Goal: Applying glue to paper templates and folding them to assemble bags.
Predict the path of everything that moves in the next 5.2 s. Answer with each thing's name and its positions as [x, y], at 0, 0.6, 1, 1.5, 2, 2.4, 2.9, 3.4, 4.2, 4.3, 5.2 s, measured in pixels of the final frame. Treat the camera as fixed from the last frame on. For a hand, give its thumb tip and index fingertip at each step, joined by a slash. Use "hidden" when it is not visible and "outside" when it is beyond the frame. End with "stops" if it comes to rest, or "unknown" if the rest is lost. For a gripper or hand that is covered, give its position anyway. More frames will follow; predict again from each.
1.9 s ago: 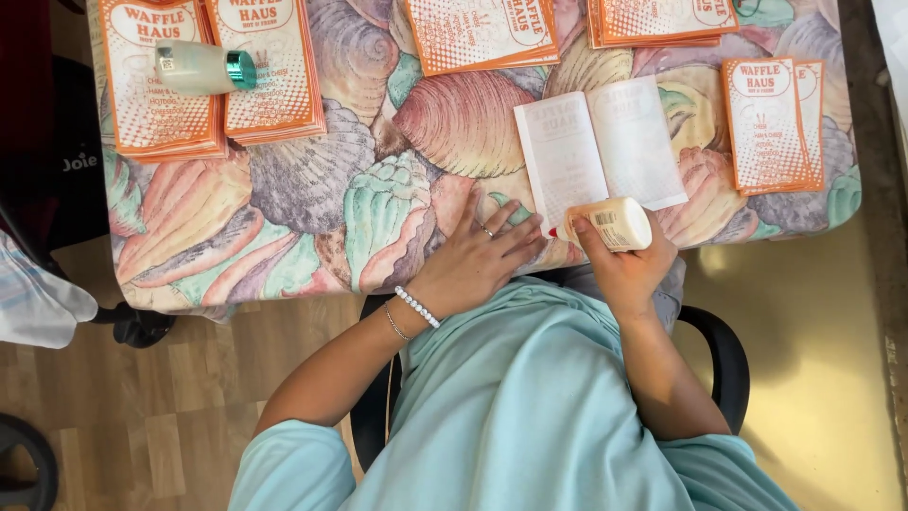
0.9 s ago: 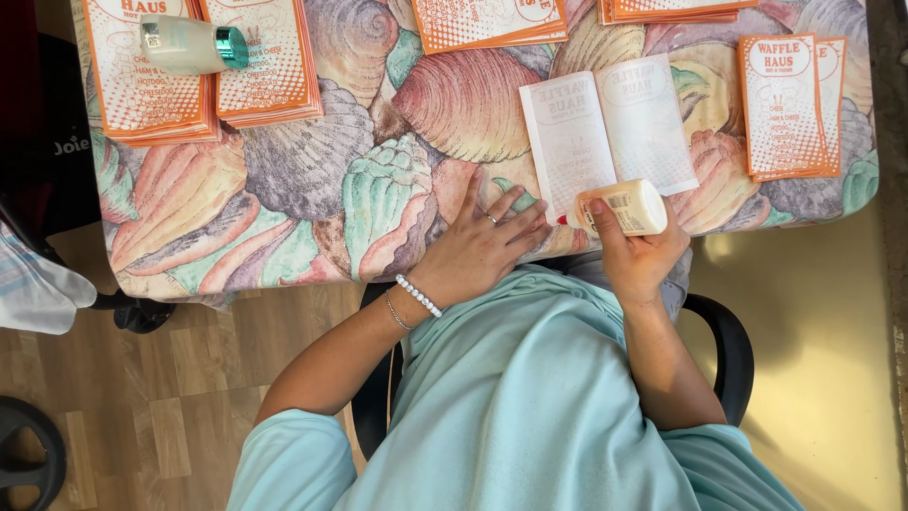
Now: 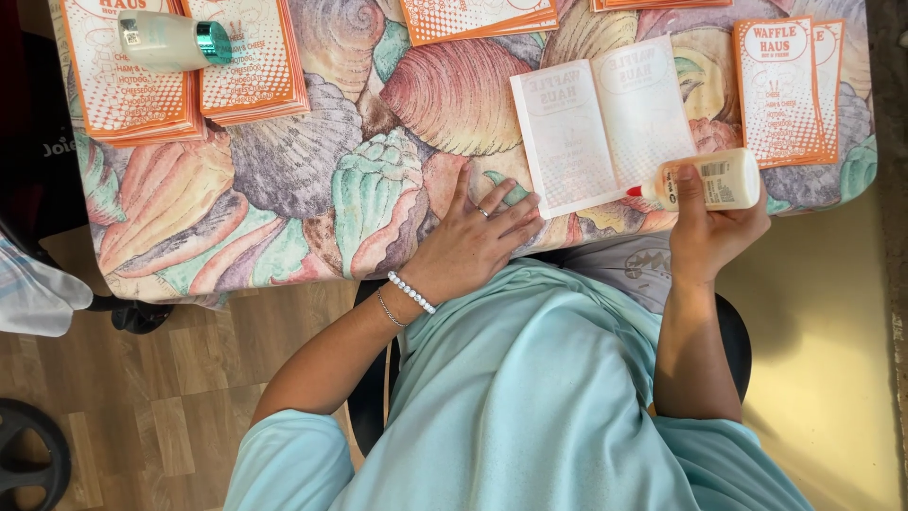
white glue bottle with red tip: [705, 182] [774, 165] [792, 175] [607, 182] [591, 138] [574, 93] [565, 41] [597, 17] [867, 157] [866, 169] [894, 157]
left hand: [520, 248]/[540, 222] [516, 248]/[539, 223] [513, 248]/[538, 222] [513, 241]/[537, 220] [511, 239]/[535, 218] [513, 241]/[535, 218] [510, 240]/[531, 218] [519, 246]/[525, 226] [566, 205]/[575, 203] [476, 164]/[485, 163] [649, 105]/[656, 114]
right hand: [688, 165]/[711, 170] [763, 140]/[785, 151] [779, 147]/[800, 170] [576, 178]/[608, 175] [562, 128]/[596, 127] [547, 88]/[575, 79] [539, 34]/[569, 36] [577, 2]/[584, 13] [871, 159]/[898, 170] [876, 168]/[897, 182] [703, 155]/[729, 147]

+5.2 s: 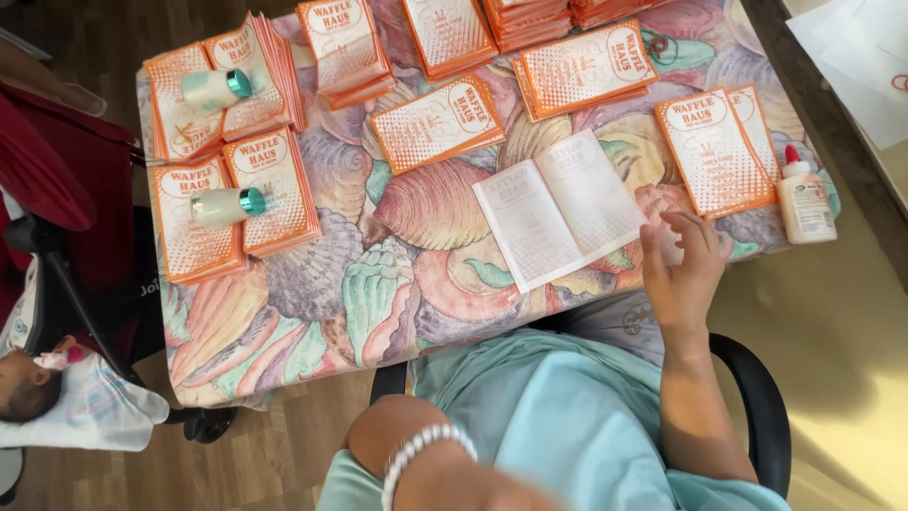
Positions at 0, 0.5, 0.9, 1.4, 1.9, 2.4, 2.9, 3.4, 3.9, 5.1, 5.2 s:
Waffle Haus paper bag template: [559, 210] [563, 211] [577, 201] [546, 228] [560, 229] [576, 209] [624, 257] [632, 306] [601, 271] [621, 282] [620, 284]
left hand: [553, 206]/[560, 212] [543, 172]/[550, 147] [537, 155]/[536, 149] [496, 192]/[497, 184] [500, 223]/[504, 209] [491, 243]/[503, 235] [615, 227]/[616, 204] [599, 292]/[600, 281] [549, 262]/[546, 226] [535, 249]/[534, 243] [533, 251]/[531, 243]
right hand: [640, 226]/[660, 216] [624, 280]/[616, 254] [643, 270]/[739, 217] [662, 329]/[668, 180] [607, 263]/[618, 222] [629, 216]/[674, 171] [654, 250]/[715, 173] [652, 260]/[596, 206] [637, 272]/[636, 239] [714, 253]/[791, 210] [712, 251]/[790, 208]

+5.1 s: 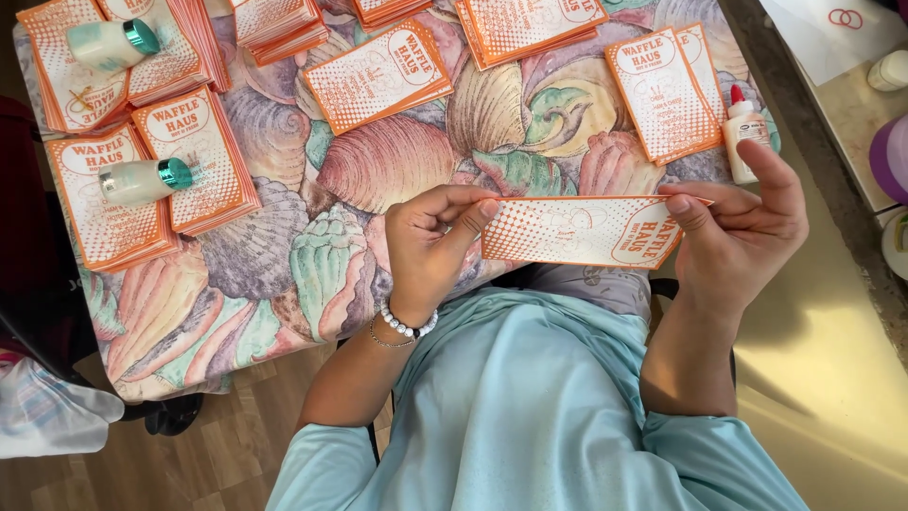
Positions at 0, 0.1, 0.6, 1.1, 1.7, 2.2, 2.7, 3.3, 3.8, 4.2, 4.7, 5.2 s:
Waffle Haus paper bag template: [582, 231] [581, 234] [542, 216] [543, 225] [540, 228] [534, 234] [498, 212] [493, 204] [478, 215] [471, 202] [470, 230] [521, 217]
left hand: [492, 202]/[491, 196] [491, 205]/[488, 196] [492, 199]/[494, 193] [462, 210]/[463, 205] [446, 201]/[444, 196] [445, 201]/[440, 199] [403, 186]/[395, 181] [411, 179]/[409, 174] [399, 180]/[393, 175] [385, 167]/[380, 163] [439, 178]/[443, 173] [503, 208]/[497, 194]
right hand: [672, 195]/[746, 145] [670, 194]/[745, 143] [550, 210]/[575, 165] [643, 187]/[655, 194] [603, 191]/[663, 125] [600, 193]/[669, 121] [752, 118]/[762, 97] [590, 130]/[586, 144] [605, 156]/[561, 156] [603, 142]/[577, 132] [608, 130]/[591, 129] [561, 188]/[593, 142]

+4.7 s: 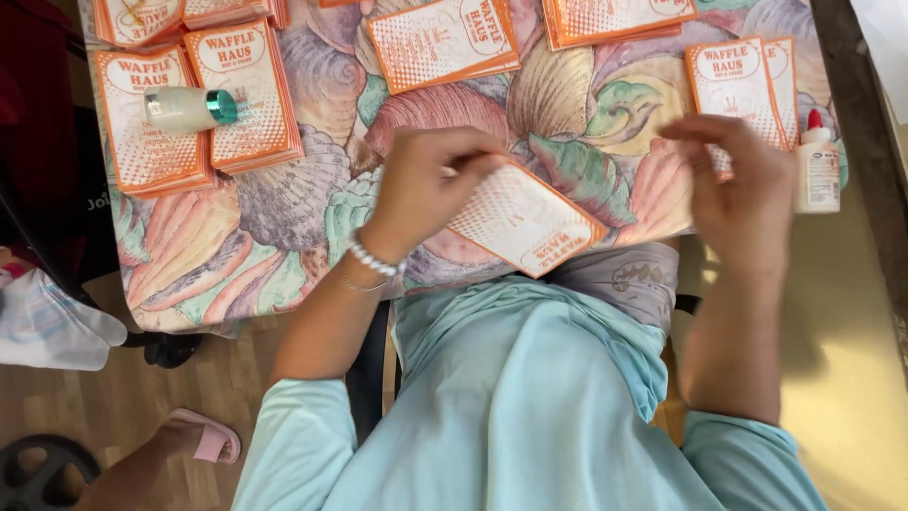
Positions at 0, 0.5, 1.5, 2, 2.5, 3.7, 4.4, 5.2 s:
Waffle Haus paper bag template: [525, 216] [580, 212] [565, 226] [551, 231] [566, 232] [609, 244] [734, 103] [743, 112]
bunch of Waffle Haus paper templates: [443, 41] [443, 41] [443, 41] [443, 41] [443, 41] [443, 41] [449, 37] [508, 69]
left hand: [503, 156]/[509, 151] [569, 199]/[566, 183] [529, 194]/[526, 195] [523, 203]/[527, 203] [521, 196]/[518, 196] [517, 217]/[520, 223] [438, 102]/[430, 67] [491, 113]/[472, 100]
right hand: [684, 135]/[668, 131] [624, 188]/[669, 145] [594, 196]/[636, 137] [571, 186]/[582, 194] [778, 150]/[720, 205] [607, 239]/[617, 188] [746, 107]/[783, 75] [542, 149]/[591, 105]

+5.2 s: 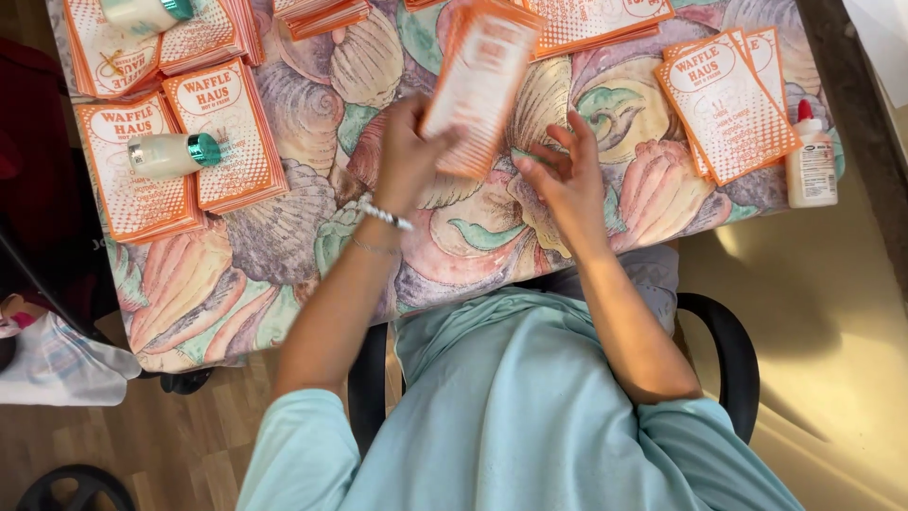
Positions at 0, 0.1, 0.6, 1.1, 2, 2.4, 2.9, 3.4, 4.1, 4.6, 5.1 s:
Waffle Haus paper bag template: [732, 108] [732, 108] [732, 108] [732, 108] [732, 108] [732, 108] [732, 108] [721, 100] [747, 72] [755, 54] [738, 58]
stack of Waffle Haus paper bags: [732, 108] [732, 108] [732, 108] [732, 108] [732, 108] [732, 108] [732, 108] [724, 99] [735, 75] [754, 55] [737, 58]
bunch of Waffle Haus paper templates: [480, 88] [509, 122] [520, 146] [529, 152] [483, 195] [527, 173] [526, 181] [537, 185] stops
Waffle Haus paper template: hidden hidden [457, 129] [456, 155] [411, 196] [375, 211] [373, 217] [323, 245] stops
left hand: [469, 129]/[449, 119] [507, 173]/[478, 147] [498, 178]/[476, 163] [471, 182]/[462, 189] [434, 229]/[404, 198] [409, 233]/[343, 189] [406, 230]/[306, 174] [395, 220]/[365, 193] [672, 106]/[626, 52] [701, 72]/[711, 27] [682, 51]/[688, 63]
right hand: [523, 163]/[571, 112] [514, 147]/[546, 126] [543, 148]/[553, 140] [567, 147]/[576, 137] [532, 169]/[540, 156] [586, 144]/[579, 134] [485, 236]/[501, 171] [705, 78]/[797, 31] [763, 24]/[769, 15] [737, 69]/[772, 20] [732, 83]/[736, 56]

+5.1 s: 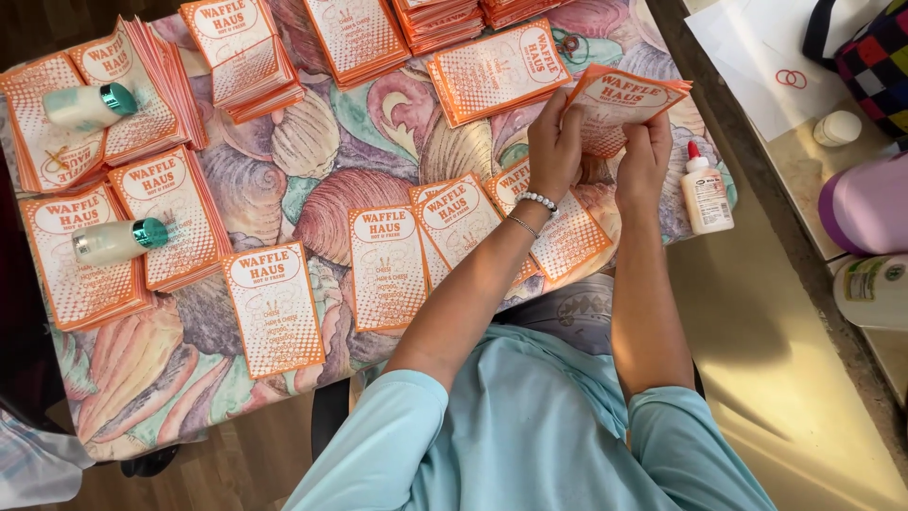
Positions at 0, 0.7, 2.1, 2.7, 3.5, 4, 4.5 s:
Waffle Haus paper bag template: [621, 111] [515, 58] [502, 68] [494, 83] [501, 62] [516, 70] [508, 65]
stack of Waffle Haus paper bags: [621, 111] [515, 61] [502, 71] [494, 84] [502, 65] [516, 71] [508, 66]
left hand: [575, 108]/[583, 117] [492, 36]/[456, 16] [472, 127]/[480, 41] [465, 134]/[480, 45] [460, 120]/[469, 43] [470, 124]/[483, 42] [475, 127]/[475, 24]
right hand: [628, 128]/[626, 106] [559, 57]/[566, 30] [563, 88]/[558, 45] [529, 122]/[485, 30] [577, 169]/[603, 116] [586, 130]/[608, 90] [570, 136]/[602, 101]

